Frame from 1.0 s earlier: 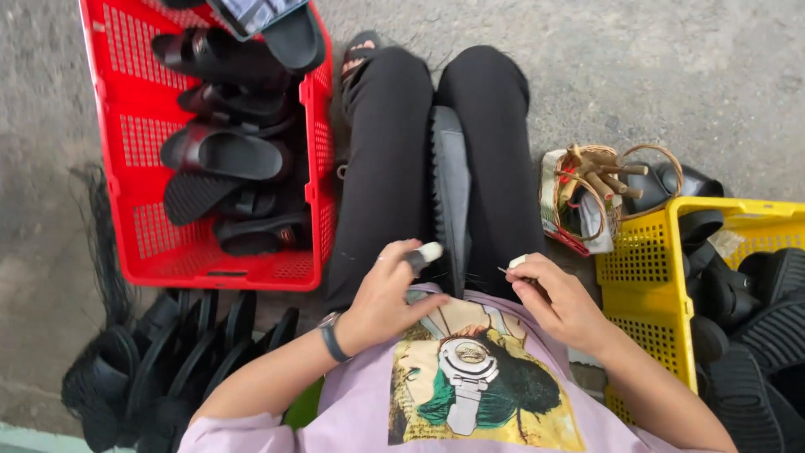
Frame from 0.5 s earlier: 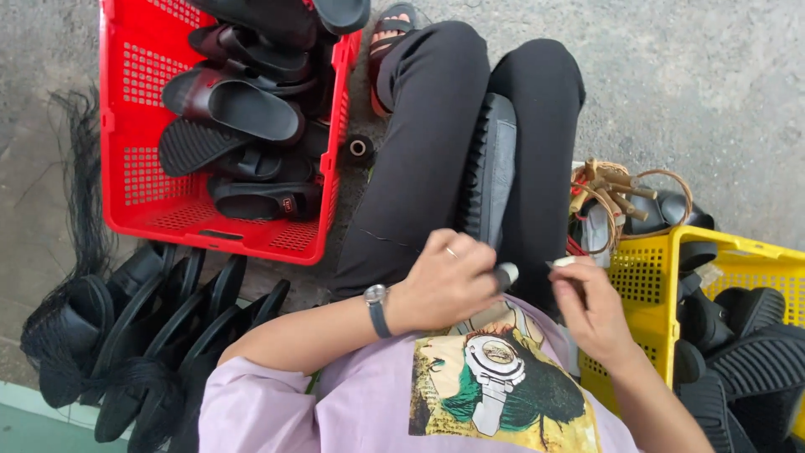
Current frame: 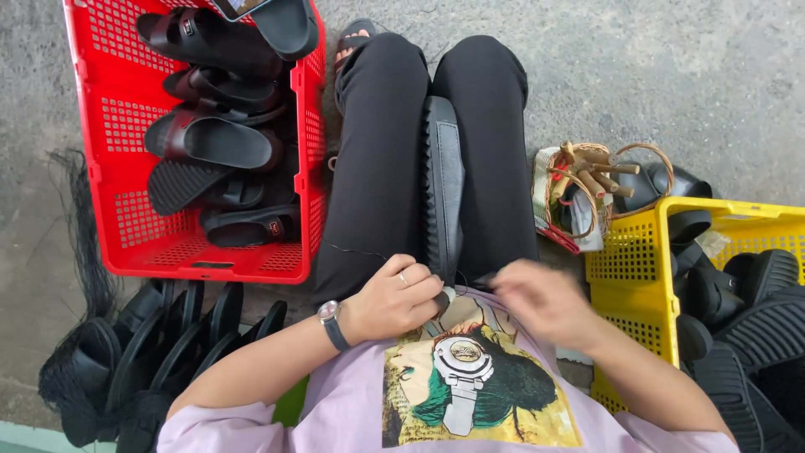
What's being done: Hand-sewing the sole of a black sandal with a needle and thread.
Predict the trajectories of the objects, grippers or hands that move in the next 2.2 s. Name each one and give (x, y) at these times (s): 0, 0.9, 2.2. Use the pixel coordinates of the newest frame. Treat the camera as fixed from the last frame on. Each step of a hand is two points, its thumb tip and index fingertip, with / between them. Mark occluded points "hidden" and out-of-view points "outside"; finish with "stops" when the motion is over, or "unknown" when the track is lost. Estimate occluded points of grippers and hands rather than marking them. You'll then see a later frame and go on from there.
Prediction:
black sandal with ridged sole: (441, 189) (433, 182) (435, 169)
sewing needle awl: (487, 279) (459, 290) (461, 257)
black sewing thread: (365, 253) hidden (349, 219)
left hand: (447, 302)/(433, 302) (413, 220)/(420, 255) (434, 268)/(414, 253)
right hand: (514, 285)/(504, 278) (473, 295)/(460, 297) (472, 276)/(463, 253)

